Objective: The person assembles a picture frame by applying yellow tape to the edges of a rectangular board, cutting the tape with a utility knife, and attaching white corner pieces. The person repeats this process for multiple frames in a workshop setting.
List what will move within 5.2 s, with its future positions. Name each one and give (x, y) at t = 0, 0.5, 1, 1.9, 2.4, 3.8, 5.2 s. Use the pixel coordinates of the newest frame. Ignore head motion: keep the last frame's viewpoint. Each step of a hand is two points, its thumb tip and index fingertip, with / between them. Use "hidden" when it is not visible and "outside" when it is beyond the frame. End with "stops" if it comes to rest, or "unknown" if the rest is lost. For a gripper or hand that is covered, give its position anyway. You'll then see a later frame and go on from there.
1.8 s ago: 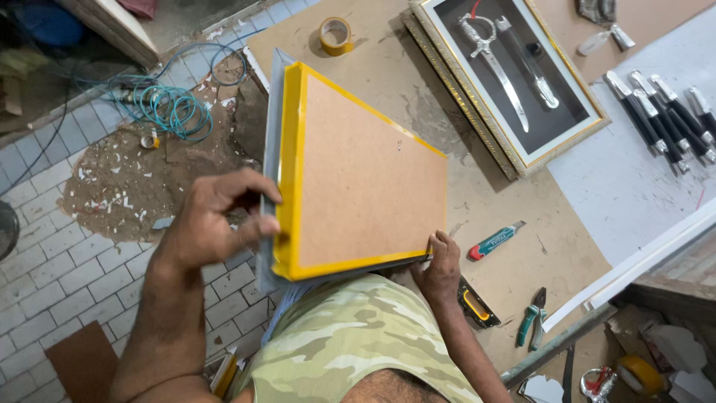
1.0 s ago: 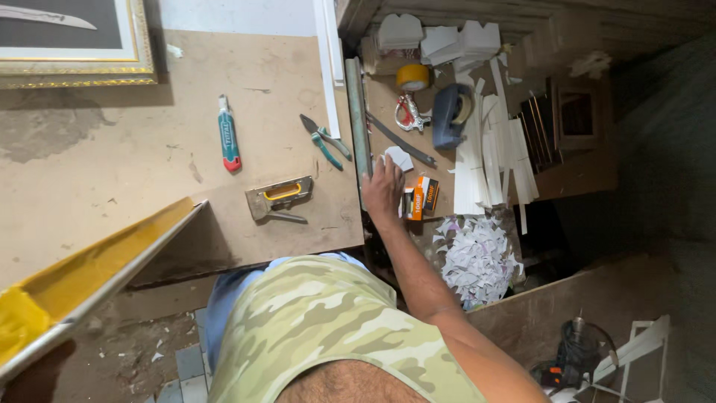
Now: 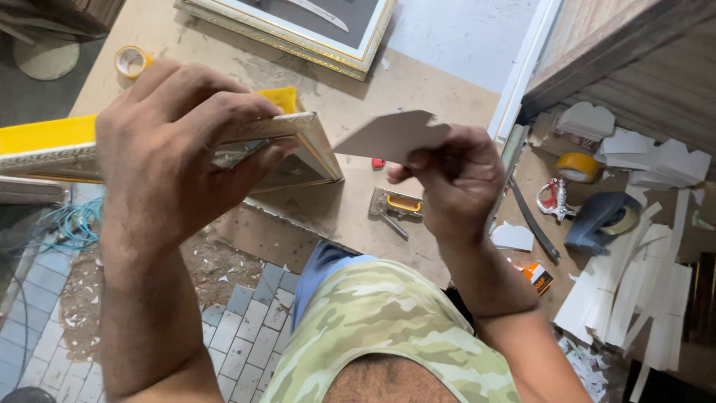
picture frame with yellow-taped backing: (224, 151) (185, 156) (175, 222) (265, 173) (281, 180) (303, 181) (306, 152)
metal staple gun with yellow handle: (396, 208) (396, 208) (396, 208) (396, 208) (354, 189) (375, 213) (481, 215)
white card corner piece: (389, 137) (309, 123) (305, 234) (362, 205) (370, 209) (377, 203) hidden
left hand: (299, 140)/(269, 103) (301, 143)/(275, 117) (302, 256)/(282, 227) (349, 228)/(357, 203) (378, 222)/(372, 208) (386, 218)/(384, 204) (330, 158)/(316, 158)
right hand: (420, 155)/(437, 141) (344, 149)/(366, 127) (292, 259)/(315, 222) (378, 218)/(375, 215) (403, 216)/(405, 192) (390, 224)/(408, 223) (511, 220)/(530, 207)

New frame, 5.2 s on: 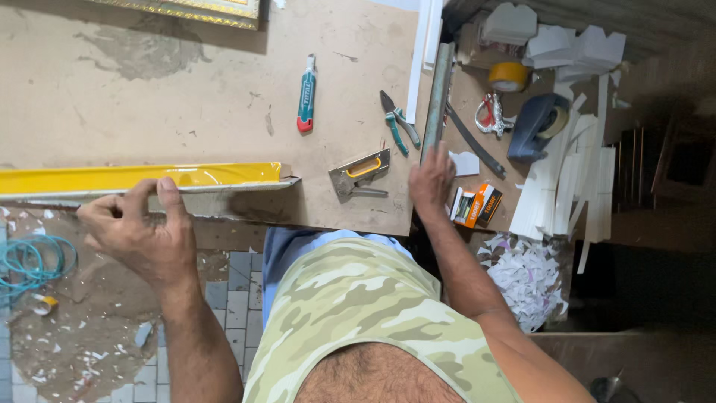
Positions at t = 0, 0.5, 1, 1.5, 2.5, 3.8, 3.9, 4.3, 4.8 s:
picture frame with yellow-taped backing: (140, 185) (146, 191) (145, 182) (168, 181) (175, 175) (195, 207) (193, 207) (190, 205) (188, 202)
white card corner piece: (463, 163) (463, 156) (473, 150) (378, 132) (369, 146) (327, 180) (326, 181) (332, 185) (330, 178)
left hand: (177, 180)/(159, 186) (310, 185)/(304, 167) (328, 167)/(324, 148) (338, 158)/(331, 127) (336, 157)/(338, 134) (296, 235)/(292, 191) (312, 222)/(311, 175) (335, 192)/(329, 175) (335, 185)/(331, 168)
right hand: (415, 163)/(431, 145) (445, 171)/(452, 163) (459, 159)/(462, 157) (382, 155)/(389, 149) (358, 156)/(365, 136) (337, 198)/(337, 194) (337, 196)/(338, 191) (357, 199)/(354, 179) (375, 191)/(380, 181)

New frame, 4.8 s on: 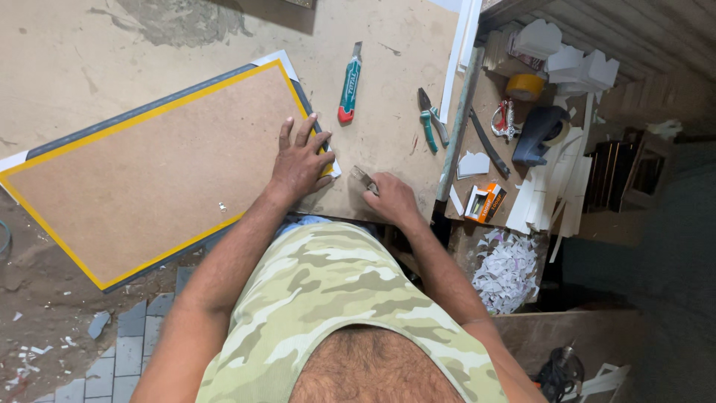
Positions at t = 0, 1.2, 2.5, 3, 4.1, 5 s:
picture frame with yellow-taped backing: (168, 174) (181, 163) (227, 226) (254, 202) (358, 302) (284, 347)
metal staple gun with yellow handle: (367, 181) (362, 179) (387, 186) stops
white card corner piece: (335, 169) (298, 175) stops
white card corner piece: (473, 165) (473, 165) (473, 178) (464, 191) hidden outside
left hand: (329, 181)/(328, 162) (186, 167)/(132, 145) (268, 294)/(267, 273) (280, 264)/(286, 238) (438, 238)/(435, 225) outside/(336, 391)
right hand: (367, 192)/(372, 184) (353, 186)/(381, 182) (434, 172)/(451, 166) (454, 187)/(454, 186) (407, 195)/(449, 169) outside/(407, 379)

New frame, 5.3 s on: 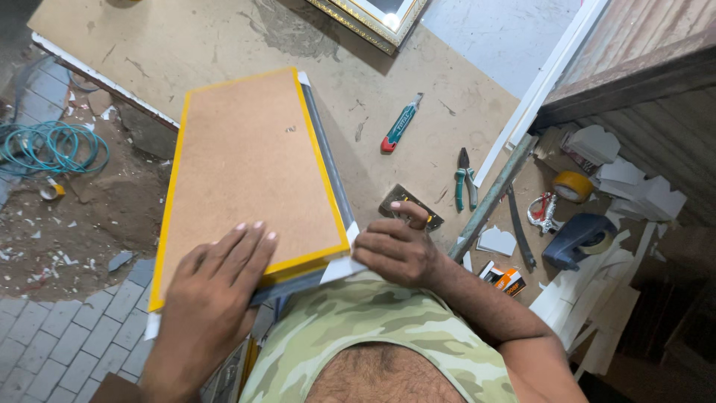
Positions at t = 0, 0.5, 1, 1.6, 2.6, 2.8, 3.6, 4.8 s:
picture frame with yellow-taped backing: (248, 179) (272, 127) (296, 142) (299, 142) (350, 104) (359, 116) (207, 245) (243, 338)
metal staple gun with yellow handle: (412, 210) (412, 210) (401, 183) (370, 185) (350, 185) (267, 228) stops
white card corner piece: (343, 262) (307, 161) (305, 153) (305, 150) (273, 204) (273, 204) (273, 204) hidden
left hand: (246, 298)/(264, 241) (327, 202)/(342, 173) (364, 191)/(360, 176) (364, 186)/(360, 174) (311, 175)/(314, 176) (309, 188)/(311, 183) outside/(112, 368) (198, 375)/(202, 399)
right hand: (360, 254)/(361, 254) (366, 192)/(363, 187) (395, 203)/(408, 180) (379, 199)/(393, 198) (407, 174)/(422, 169) (402, 159)/(404, 159) (195, 243)/(207, 245) (278, 244)/(283, 233)

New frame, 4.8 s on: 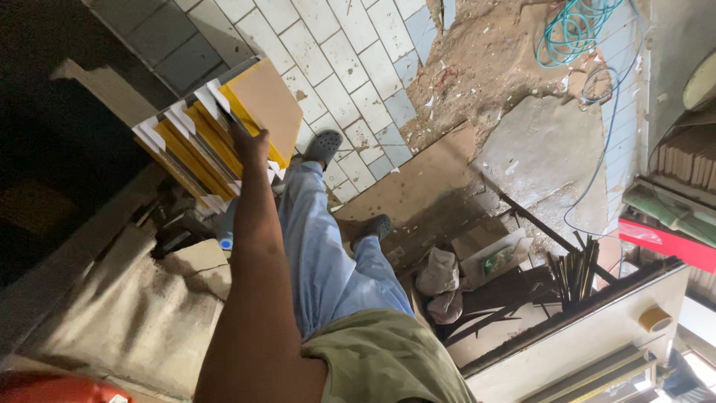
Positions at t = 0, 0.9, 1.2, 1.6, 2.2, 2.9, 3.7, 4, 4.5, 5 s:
picture frame with yellow-taped backing: (260, 112) (255, 152) stops
gold frame with sword on black: (604, 392) (604, 392) (604, 392) (604, 392) (604, 392) (604, 392) (555, 379) (533, 373) (544, 387) (571, 362)
yellow tape roll: (654, 319) (654, 319) (654, 319) (654, 319) (655, 258) (659, 377) (606, 341) (601, 342) (567, 338) (524, 317)
left hand: (270, 119)/(228, 103) (324, 150)/(306, 123) (394, 178)/(391, 155) (522, 229)/(535, 222) (616, 254)/(635, 264) (618, 358)/(636, 363) (582, 311)/(571, 299) (579, 310)/(570, 297) (545, 304)/(539, 290) (507, 292)/(499, 281)
right hand: (408, 312)/(411, 309) (401, 329)/(403, 327) (446, 356)/(448, 357) (439, 358)/(442, 362) (475, 348)/(475, 352) (640, 376)/(641, 384) outside outside/(445, 393) outside/(473, 401) (498, 388)/(499, 394)

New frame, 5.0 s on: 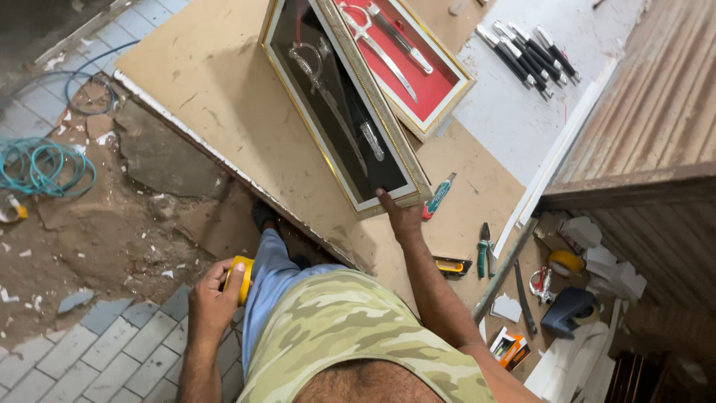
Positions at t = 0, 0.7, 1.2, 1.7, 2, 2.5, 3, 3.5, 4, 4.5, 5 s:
gold frame with sword on black: (341, 101) (269, 175) (306, 186) stops
yellow tape roll: (238, 280) (233, 285) (310, 245) (337, 261) (340, 277) (344, 277) (345, 275) (347, 275) (344, 282) (356, 264) (353, 265)
teal and red utility knife: (439, 196) (439, 196) (439, 196) (439, 196) (439, 196) (439, 196) (439, 196) (439, 196) (460, 213) (395, 237) (374, 253)
left hand: (240, 264)/(239, 260) (264, 280)/(263, 280) (326, 254)/(322, 251) (344, 279)/(335, 275) (338, 298)/(334, 285) (341, 281)/(336, 284) (340, 279)/(335, 283) (341, 276)/(336, 277) (342, 277)/(336, 280) (361, 254)/(353, 254) (358, 247)/(356, 247)
right hand: (379, 192)/(390, 183) (329, 239)/(309, 226) (334, 253)/(332, 246) (397, 208)/(400, 207) (402, 205)/(404, 205) (404, 203)/(406, 201) (402, 205)/(407, 202) (362, 295)/(345, 266) (452, 205)/(481, 189) (395, 246)/(395, 236) (376, 265)/(386, 258)

